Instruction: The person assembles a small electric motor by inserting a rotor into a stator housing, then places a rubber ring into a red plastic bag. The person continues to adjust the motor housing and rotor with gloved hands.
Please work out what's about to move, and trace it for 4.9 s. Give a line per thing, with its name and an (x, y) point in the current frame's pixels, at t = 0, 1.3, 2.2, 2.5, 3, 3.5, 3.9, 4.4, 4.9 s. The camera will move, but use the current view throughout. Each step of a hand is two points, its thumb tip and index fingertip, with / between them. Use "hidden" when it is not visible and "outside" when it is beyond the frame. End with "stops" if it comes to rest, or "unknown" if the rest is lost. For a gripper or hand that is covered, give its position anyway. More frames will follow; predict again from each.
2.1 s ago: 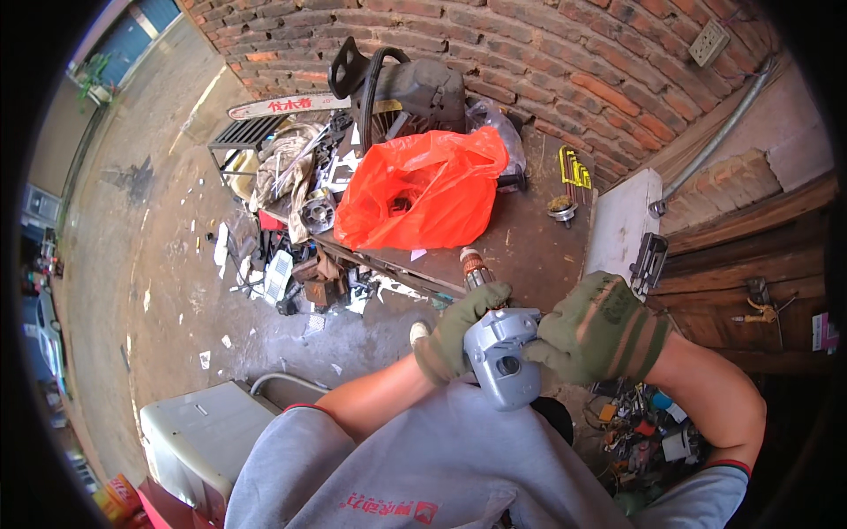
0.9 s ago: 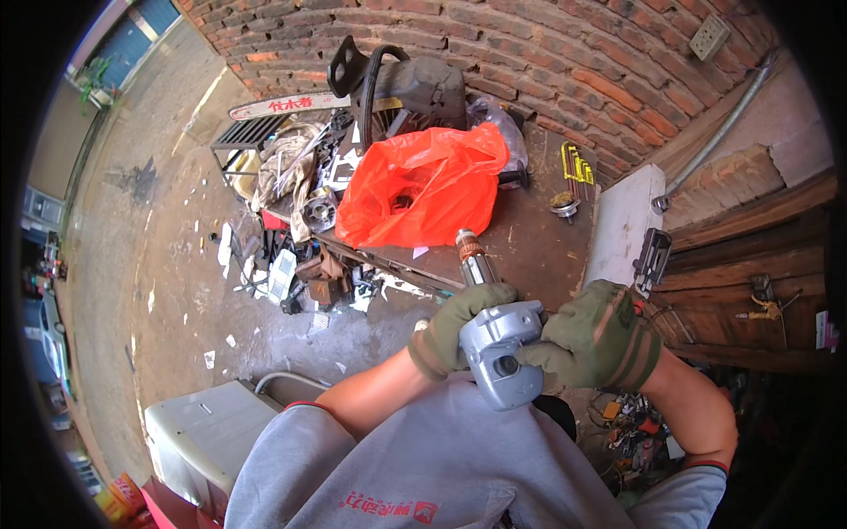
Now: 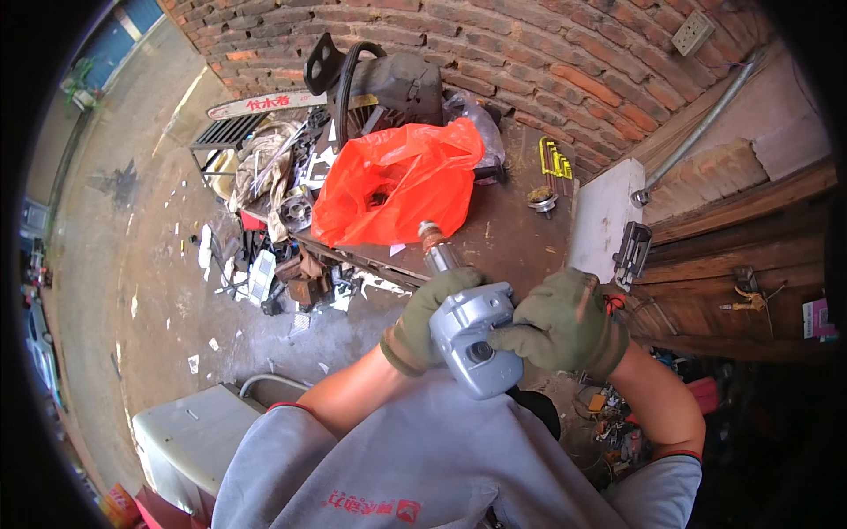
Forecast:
silver motor gear housing with rotor: (475, 336) (527, 277) (487, 295) (488, 298) (501, 308) (519, 295) (527, 297) (536, 289) (543, 285)
L-shaped hex key: hidden (576, 261) (533, 309) (527, 313) (539, 317) (548, 304) (551, 308) (559, 300) (563, 297)
left hand: (469, 274)/(475, 292) (456, 316)/(437, 249) (432, 306)/(487, 269) (428, 304)/(483, 275) (460, 320)/(497, 279) (499, 315)/(530, 268) (490, 310)/(536, 276) (517, 309)/(544, 268) (538, 315)/(552, 261)
right hand: (491, 341)/(536, 330) (539, 293)/(563, 240) (553, 316)/(544, 311) (548, 320)/(540, 319) (557, 328)/(553, 324) (571, 333)/(565, 305) (581, 328)/(571, 301) (585, 320)/(582, 287) (590, 319)/(584, 282)

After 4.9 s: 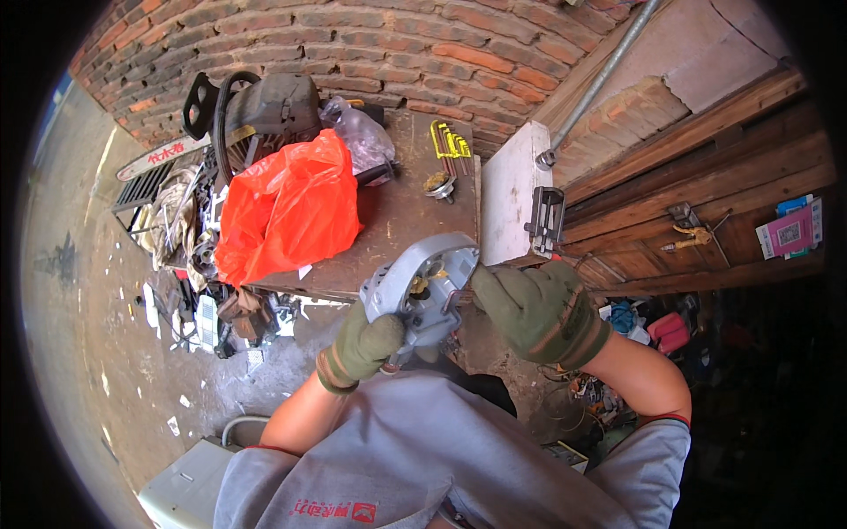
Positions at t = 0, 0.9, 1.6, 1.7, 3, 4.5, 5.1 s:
silver motor gear housing with rotor: (421, 288) (414, 285) (366, 262) (364, 262) (398, 291) (354, 296) (348, 270)
L-shaped hex key: (459, 290) (459, 288) (445, 241) (449, 236) (438, 300) hidden (393, 269)
left hand: (400, 330)/(439, 255) (439, 339)/(431, 277) (395, 313)/(368, 244) (385, 310)/(371, 244) (376, 331)/(424, 263) (382, 347)/(358, 256) (361, 321)/(365, 248)
right hand: (496, 306)/(478, 269) (488, 319)/(486, 293) (440, 291)/(452, 283) (448, 283)/(456, 273) (472, 317)/(458, 286) (405, 296)/(419, 293) (420, 279)/(413, 263)

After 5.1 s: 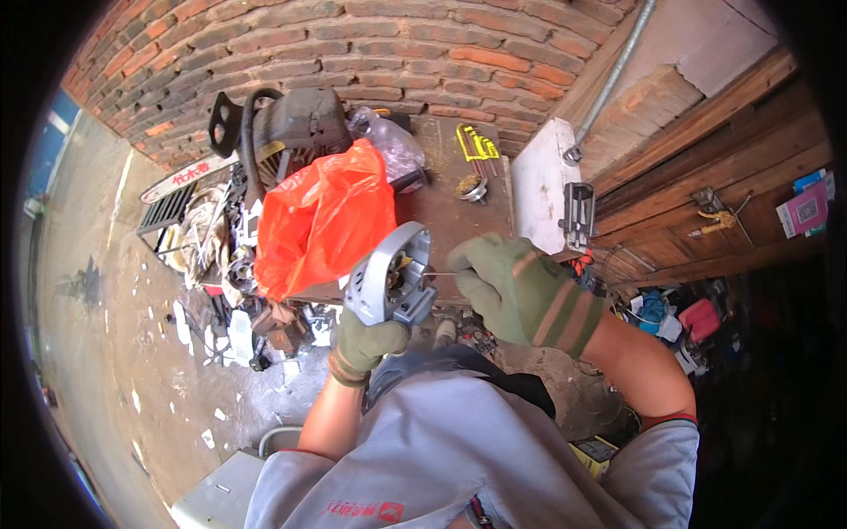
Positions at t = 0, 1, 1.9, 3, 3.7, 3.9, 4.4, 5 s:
silver motor gear housing with rotor: (392, 278) (424, 281) (437, 282) (438, 285) (455, 289) (458, 289) (454, 280) (478, 302)
L-shaped hex key: (438, 274) (450, 292) (454, 290) (463, 301) (475, 302) (468, 294) (481, 296) hidden
left hand: (409, 326)/(407, 255) (422, 339)/(432, 260) (419, 334)/(449, 274) (449, 347)/(454, 252) (440, 351)/(473, 274) (427, 341)/(476, 278) (463, 341)/(466, 252) (428, 338)/(493, 304)
right hand: (465, 281)/(457, 267) (487, 305)/(473, 278) (497, 306)/(475, 285) (506, 309)/(484, 284) (507, 304)/(490, 279) (509, 301)/(491, 278) (524, 310)/(508, 284) (519, 373)/(484, 351)

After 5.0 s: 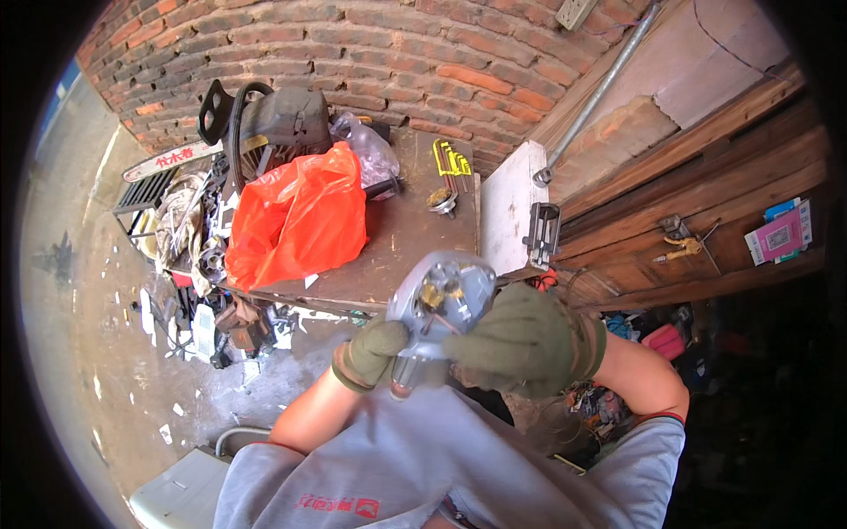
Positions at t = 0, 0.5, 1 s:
silver motor gear housing with rotor: (441, 304) (441, 304) (413, 278)
left hand: (391, 331)/(456, 309) (447, 359)/(457, 284) (441, 319)/(400, 257)
right hand: (477, 373)/(444, 346) (469, 390)/(466, 364) (466, 341)/(448, 304)

